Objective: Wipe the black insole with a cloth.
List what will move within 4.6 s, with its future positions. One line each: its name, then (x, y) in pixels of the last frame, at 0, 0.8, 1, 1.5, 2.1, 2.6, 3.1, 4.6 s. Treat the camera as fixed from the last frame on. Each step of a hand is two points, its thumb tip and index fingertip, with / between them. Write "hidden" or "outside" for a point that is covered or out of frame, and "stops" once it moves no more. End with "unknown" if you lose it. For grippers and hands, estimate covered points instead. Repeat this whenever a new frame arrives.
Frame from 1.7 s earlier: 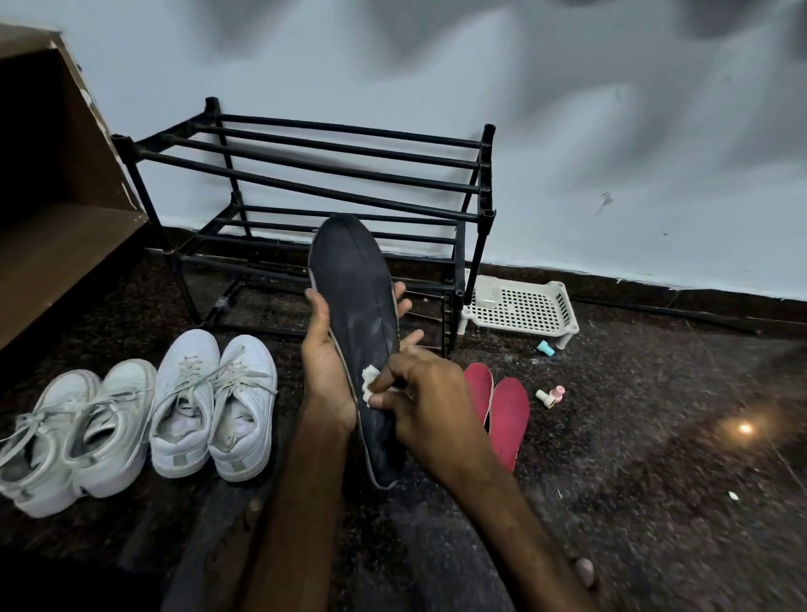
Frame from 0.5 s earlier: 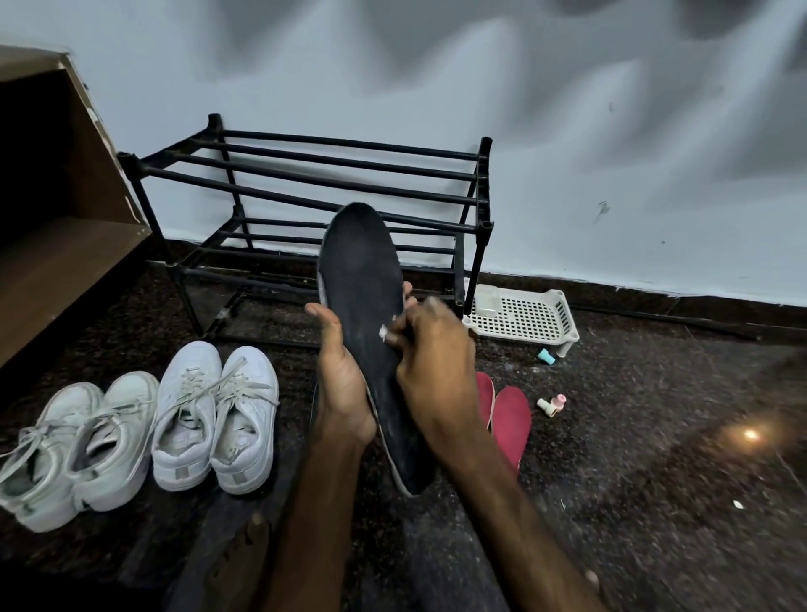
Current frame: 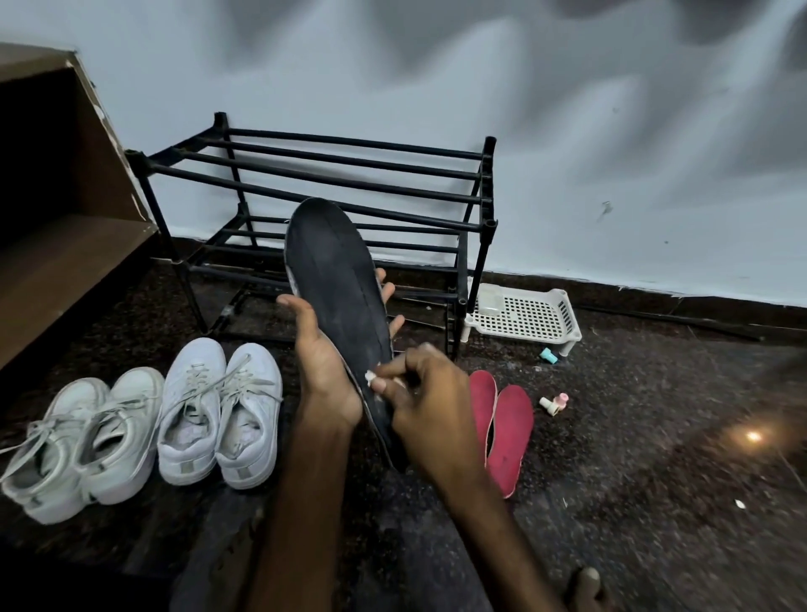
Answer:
plain black insole: (351, 322) (349, 290) (338, 297) (335, 305) (357, 290) (382, 294) (387, 280) (361, 307)
small white cloth: (372, 377) (372, 361) (375, 385) (355, 382) (358, 371) (371, 330) (371, 305) (419, 374)
left hand: (287, 295)/(365, 272) (324, 284)/(390, 280) (317, 288)/(374, 275) (310, 302)/(372, 277) (336, 295)/(405, 280) (362, 302)/(420, 294) (378, 301)/(414, 296) (352, 292)/(391, 291)
right hand: (375, 378)/(374, 377) (370, 360)/(371, 353) (364, 389)/(364, 375) (365, 385)/(354, 377) (376, 377)/(364, 375) (396, 334)/(384, 332) (395, 310)/(385, 305) (425, 364)/(418, 358)

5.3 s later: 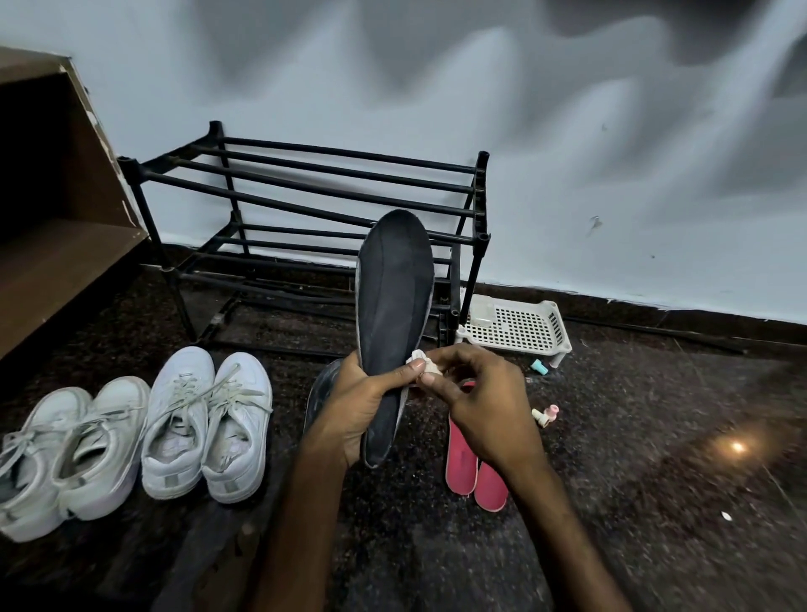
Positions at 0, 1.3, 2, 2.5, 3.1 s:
plain black insole: (388, 326) (414, 331) (403, 343) (377, 342) (350, 331)
small white cloth: (424, 365) (441, 381) (402, 304) (414, 408) (394, 423)
left hand: (424, 369)/(420, 353) (435, 393)/(427, 355) (388, 332)/(444, 334) (340, 325)/(412, 335) (319, 324)/(382, 325)
right hand: (422, 374)/(424, 360) (453, 353)/(433, 373) (412, 323)/(406, 305) (411, 395)/(405, 394) (396, 408)/(388, 406)

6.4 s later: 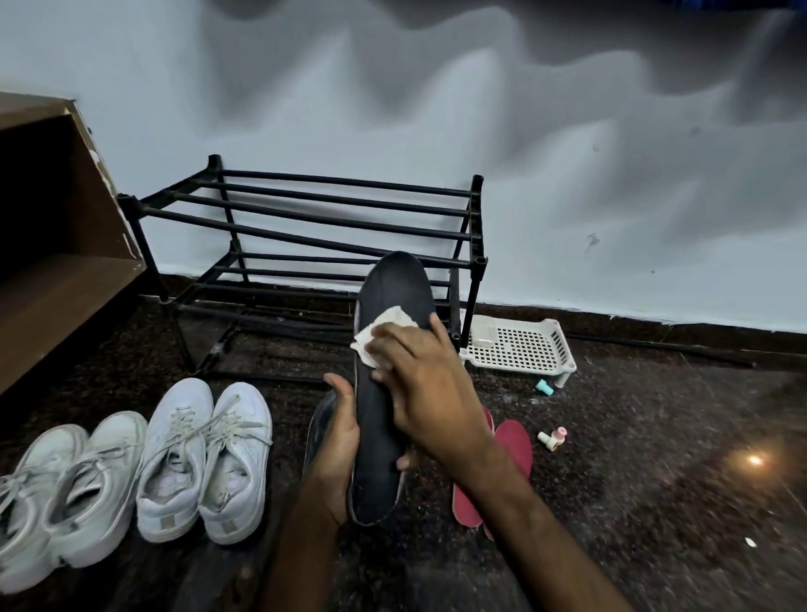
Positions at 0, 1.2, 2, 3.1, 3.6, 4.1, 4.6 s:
plain black insole: (377, 395) (385, 350) (347, 389) (338, 355) (346, 352) (353, 365) (396, 455)
small white cloth: (381, 332) (359, 380) (358, 427) (367, 389) (352, 373) (365, 406) (454, 424)
left hand: (343, 374)/(405, 375) (326, 359)/(411, 371) (339, 369)/(379, 384) (317, 358)/(380, 351) (316, 359)/(384, 347) (351, 389)/(399, 390) (394, 446)/(416, 453)
right hand: (381, 371)/(372, 352) (380, 391)/(370, 392) (370, 439)/(366, 440) (376, 414)/(370, 403) (361, 391)/(357, 391) (372, 416)/(372, 417) (464, 411)/(458, 403)

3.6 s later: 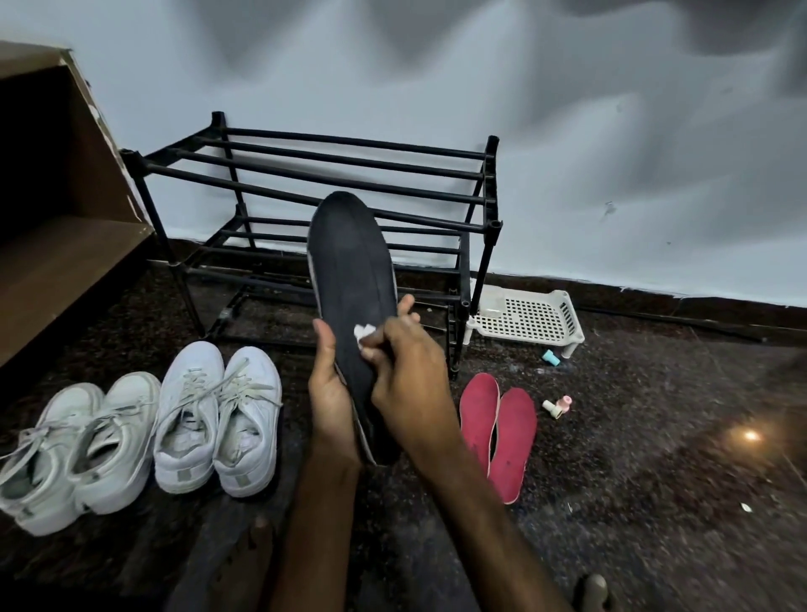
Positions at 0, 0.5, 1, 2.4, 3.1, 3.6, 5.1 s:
plain black insole: (358, 313) (364, 327) (405, 416) (429, 449) (398, 412) (412, 454) (411, 484)
small white cloth: (364, 333) (377, 367) (463, 388) (436, 409) (383, 455) (476, 364) (458, 404)
left hand: (329, 318)/(396, 309) (363, 351)/(409, 353) (403, 408)/(425, 416) (426, 421)/(447, 422) (375, 394)/(423, 417) (388, 427)/(437, 452) (407, 463)/(422, 476)
right hand: (373, 351)/(370, 351) (383, 377)/(383, 378) (474, 376)/(468, 368) (441, 422)/(439, 422) (390, 468)/(389, 465) (484, 374)/(478, 369) (466, 415)/(462, 412)

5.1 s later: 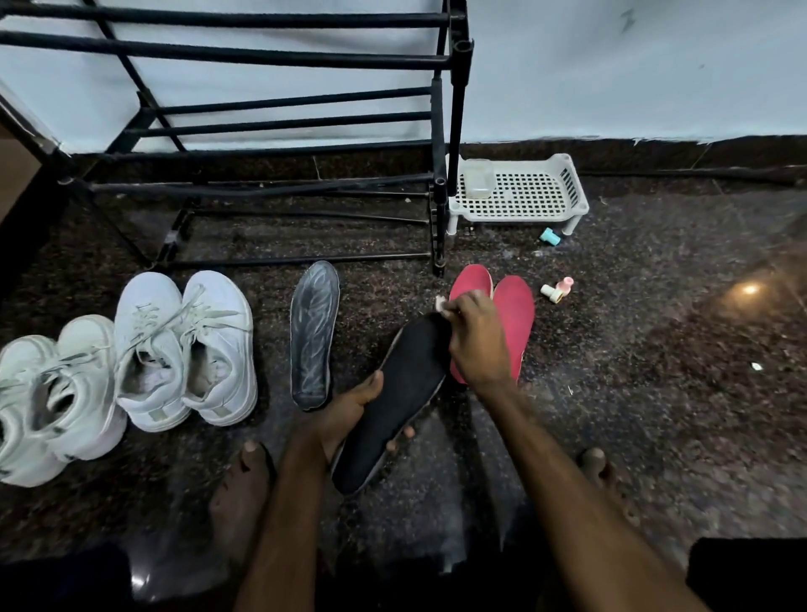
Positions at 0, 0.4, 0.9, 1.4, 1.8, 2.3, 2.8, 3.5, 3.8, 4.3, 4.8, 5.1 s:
plain black insole: (397, 394) (387, 397) (396, 397) (402, 420) (406, 412) (391, 421) (379, 406) (397, 345) (413, 324) (404, 328) stops
small white cloth: (443, 304) (428, 307) (420, 312) (429, 294) (403, 274) (401, 309) (403, 301) (441, 400) (445, 363) (441, 326) (421, 290) (408, 299)
left hand: (388, 374)/(410, 384) (382, 368)/(404, 376) (395, 367)/(414, 366) (380, 329)/(436, 348) (369, 310)/(433, 318) (375, 304)/(428, 316) (386, 304)/(427, 317) (359, 286)/(386, 307) (398, 290)/(400, 299) (406, 335)/(387, 297) (414, 342)/(384, 301) (404, 340)/(387, 303)
right hand: (453, 314)/(447, 311) (445, 319)/(434, 316) (434, 320)/(426, 322) (428, 289)/(423, 289) (412, 278)/(407, 275) (392, 314)/(393, 290) (400, 304)/(397, 284) (421, 360)/(431, 389) (425, 355)/(434, 369) (441, 334)/(440, 313) (425, 296)/(417, 289) (409, 314)/(395, 312)

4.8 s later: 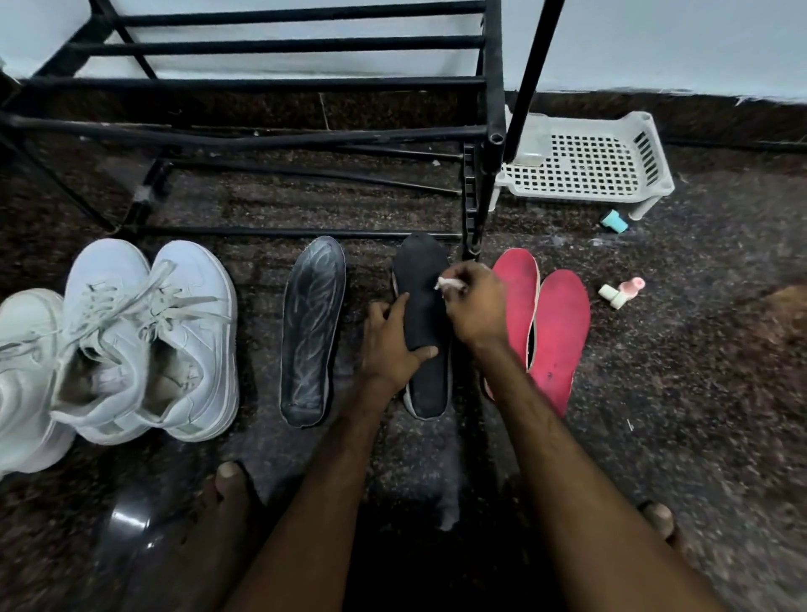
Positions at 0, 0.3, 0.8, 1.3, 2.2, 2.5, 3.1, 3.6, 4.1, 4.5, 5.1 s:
black insole with white streaks: (310, 331) (310, 331) (315, 327) (341, 320) (273, 444) (324, 503) (379, 566) (374, 592) outside (361, 599) (304, 594)
small white cloth: (449, 284) (433, 294) (405, 311) (404, 364) (450, 494) (654, 150) hidden (253, 12) hidden hidden hidden
left hand: (436, 348)/(401, 292) (423, 344)/(405, 296) (301, 318)/(259, 309) (342, 350)/(334, 342) (21, 193)/(338, 185) (97, 207)/(407, 207) (281, 174)/(543, 147) (237, 181)/(541, 118) unknown
right hand: (454, 291)/(444, 282) (431, 312)/(414, 309) (415, 293)/(415, 296) (388, 323)/(393, 337) (381, 432)/(380, 441) unknown

